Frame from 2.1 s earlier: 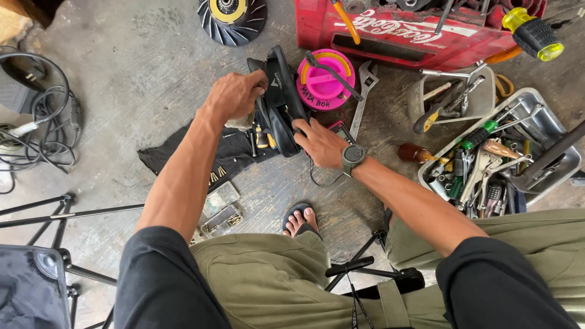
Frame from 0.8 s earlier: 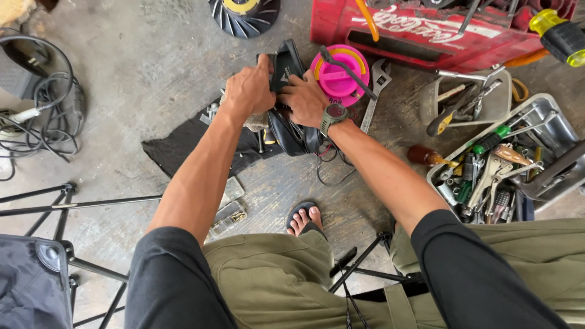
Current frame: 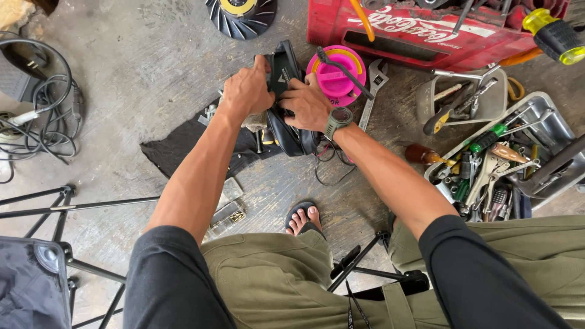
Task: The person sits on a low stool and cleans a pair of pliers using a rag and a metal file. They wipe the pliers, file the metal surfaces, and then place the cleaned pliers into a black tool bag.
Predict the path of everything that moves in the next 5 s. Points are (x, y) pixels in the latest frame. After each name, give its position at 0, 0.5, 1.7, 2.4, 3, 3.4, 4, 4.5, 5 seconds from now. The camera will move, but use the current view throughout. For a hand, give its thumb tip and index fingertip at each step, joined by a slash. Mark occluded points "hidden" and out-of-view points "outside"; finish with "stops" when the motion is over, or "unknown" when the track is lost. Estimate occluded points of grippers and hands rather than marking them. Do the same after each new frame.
beige rag: (255, 121) (257, 119) (552, 123) (510, 105) (495, 110) (494, 112) (494, 124) (465, 144) (498, 182)
left hand: (269, 95)/(264, 70) (284, 88)/(262, 69) (566, 71)/(569, 89) (517, 89)/(501, 73) (510, 86)/(469, 80) (499, 87)/(476, 82) (502, 98)/(477, 96) (468, 118)/(451, 117) (517, 158)/(479, 153)
right hand: (282, 116)/(287, 109) (294, 102)/(282, 90) unknown

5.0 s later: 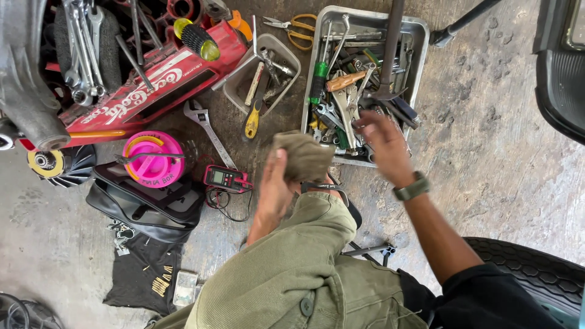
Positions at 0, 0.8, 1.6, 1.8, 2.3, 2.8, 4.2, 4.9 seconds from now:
beige rag: (303, 156) (331, 119) (332, 117) (330, 118) (323, 124) (318, 107) (279, 144) (272, 132)
green and yellow pliers: hidden hidden (378, 41) (370, 46) (376, 27) (404, 14) (344, 117) (314, 196)
long dark metal pipe tool: (391, 46) (393, 32) (426, 82) stops
left hand: (282, 140)/(282, 137) (319, 108)/(317, 104) (320, 105)/(319, 104) (317, 105)/(316, 102) (309, 112)/(309, 109) (305, 94)/(295, 90) (260, 149)/(257, 112) (303, 156)/(247, 101)
right hand: (369, 129)/(361, 115) (359, 59)/(376, 60) (370, 45)/(374, 39) (370, 45)/(368, 43) (353, 70)/(358, 68) (387, 79)/(377, 67) (355, 151)/(337, 133) (318, 223)/(302, 200)

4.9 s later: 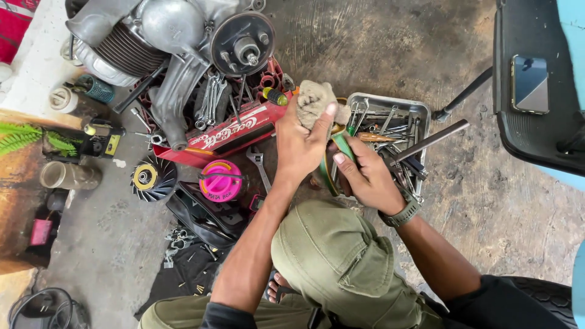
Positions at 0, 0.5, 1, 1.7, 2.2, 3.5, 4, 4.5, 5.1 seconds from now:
beige rag: (318, 103) (278, 125) (91, 287) outside outside outside (207, 252) (157, 267) outside
green and yellow pliers: (336, 137) (332, 123) (222, 137) (185, 245) (199, 236) (204, 229) (153, 275) (183, 263) (182, 255)
left hand: (332, 110)/(308, 92) (259, 113)/(261, 99) (234, 167)/(209, 147) (189, 258)/(165, 245) (206, 253)/(182, 237) (202, 241)/(192, 235) (161, 275)/(150, 268) (189, 261)/(175, 260) (191, 251)/(176, 246)
right hand: (338, 152)/(330, 143) (349, 144)/(334, 132) (260, 137)/(253, 138) (209, 244)/(202, 237) (220, 231)/(212, 224) (235, 229)/(234, 228) (257, 189)/(258, 186) (270, 177)/(248, 161) (234, 188)/(220, 182)

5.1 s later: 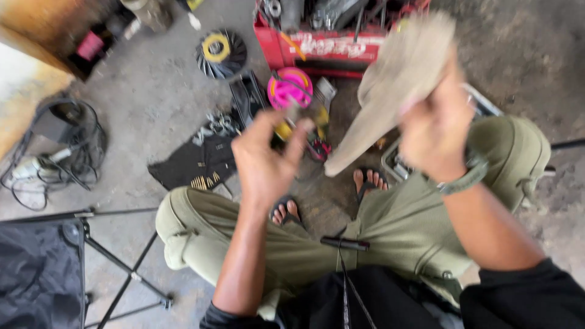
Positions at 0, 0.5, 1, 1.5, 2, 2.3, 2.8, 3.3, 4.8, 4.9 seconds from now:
beige rag: (402, 78) (390, 68) (280, 94) (254, 86) stops
green and yellow pliers: (297, 123) (192, 99) (198, 107) (201, 100) (228, 108) (225, 112) (246, 130) (265, 126) (289, 117) (283, 115)
small dark wire brush: (292, 83) (292, 83) (292, 83) (282, 80) (296, 77) (290, 56) (321, 23) (315, 121) (335, 132) (340, 137)
left hand: (309, 123)/(294, 111) (188, 93)/(185, 100) (210, 106)/(198, 97) (211, 104)/(199, 98) (241, 115)/(226, 102) (246, 116)/(226, 109) (237, 143)/(223, 134) (253, 126)/(252, 133) (279, 108)/(279, 125) (274, 107)/(271, 126)
right hand: (414, 81)/(402, 66) (397, 33)/(390, 10) (282, 80)/(288, 74) (287, 84)/(292, 78) (302, 85)/(307, 78) (296, 66)/(299, 58) (338, 36)/(331, 38) (327, 137)/(334, 128) (341, 143)/(346, 144) (351, 151)/(354, 149)

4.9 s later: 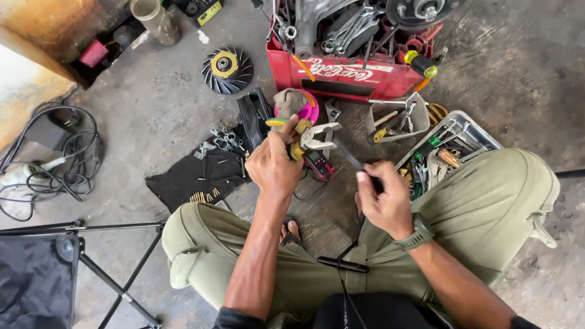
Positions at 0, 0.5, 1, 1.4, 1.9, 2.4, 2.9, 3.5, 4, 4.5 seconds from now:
green and yellow pliers: (303, 138) (306, 135) (329, 151) (335, 146) (331, 143) (327, 141) (327, 139) (332, 140) (341, 146) (345, 163)
small dark wire brush: (353, 160) (355, 152) (363, 159) (389, 135) (362, 146) (355, 144) (358, 142) (389, 128) (388, 137) (424, 102)
left hand: (294, 129)/(290, 148) (299, 127)/(292, 145) (326, 154)/(317, 151) (350, 154)/(325, 148) (349, 150)/(324, 146) (331, 151)/(317, 144) (332, 150)/(315, 141) (343, 148)/(318, 142) (362, 157)/(335, 148) (358, 185)/(357, 160)
right hand: (363, 174)/(366, 173) (365, 168)/(365, 168) (373, 172)/(377, 170) (399, 151)/(402, 136) (369, 162)/(370, 160) (361, 156)/(364, 158) (364, 151)/(369, 157) (392, 145)/(394, 139) (395, 158)/(399, 146) (436, 110)/(429, 95)

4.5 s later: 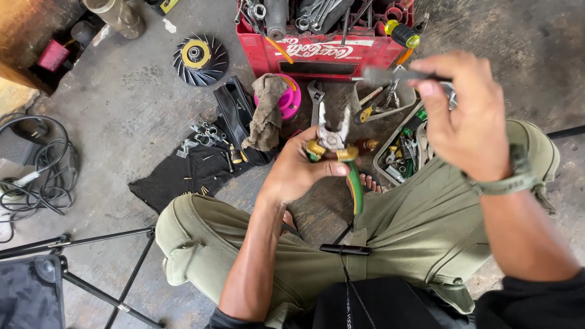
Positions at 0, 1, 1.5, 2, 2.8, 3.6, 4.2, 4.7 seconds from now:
green and yellow pliers: (332, 149) (340, 172) (338, 162) (335, 158) (339, 164) (331, 168) (329, 163) (319, 141)
small dark wire brush: (411, 75) (369, 137) (364, 124) (388, 83) (366, 124) (383, 99) (391, 89) (373, 135)
left hand: (347, 171)/(345, 144) (348, 199)/(349, 174) (348, 184)/(340, 162) (347, 177)/(342, 156) (355, 187)/(336, 168) (341, 190)/(331, 169) (336, 180)/(319, 160) (320, 152)/(300, 142)
right hand: (425, 82)/(416, 66) (368, 141)/(376, 133) (359, 132)/(379, 124) (387, 78)/(408, 82) (367, 127)/(364, 124) (387, 100)/(395, 96) (394, 86)/(397, 83) (385, 148)/(384, 138)

